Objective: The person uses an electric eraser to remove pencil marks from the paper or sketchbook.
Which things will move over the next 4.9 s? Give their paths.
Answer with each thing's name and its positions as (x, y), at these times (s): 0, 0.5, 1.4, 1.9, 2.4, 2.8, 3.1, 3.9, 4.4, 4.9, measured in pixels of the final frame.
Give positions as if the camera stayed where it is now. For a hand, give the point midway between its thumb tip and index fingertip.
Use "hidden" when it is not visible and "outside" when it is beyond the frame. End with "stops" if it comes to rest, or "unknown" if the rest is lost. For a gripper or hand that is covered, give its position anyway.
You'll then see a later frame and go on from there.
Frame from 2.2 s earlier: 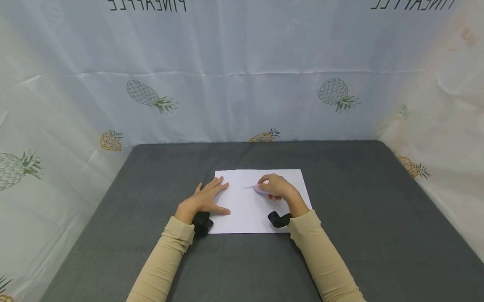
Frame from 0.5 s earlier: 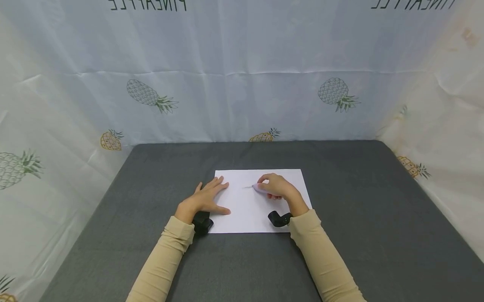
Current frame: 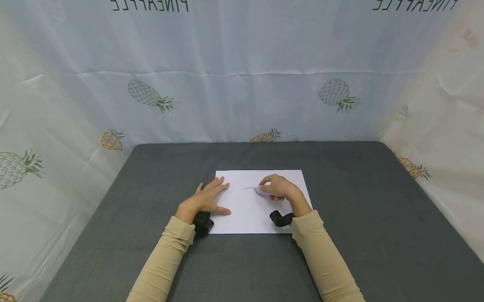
right hand: (259, 189) (259, 189) (259, 188) (258, 188) (263, 187) (265, 187) (263, 188) (266, 189) (273, 190) (270, 193)

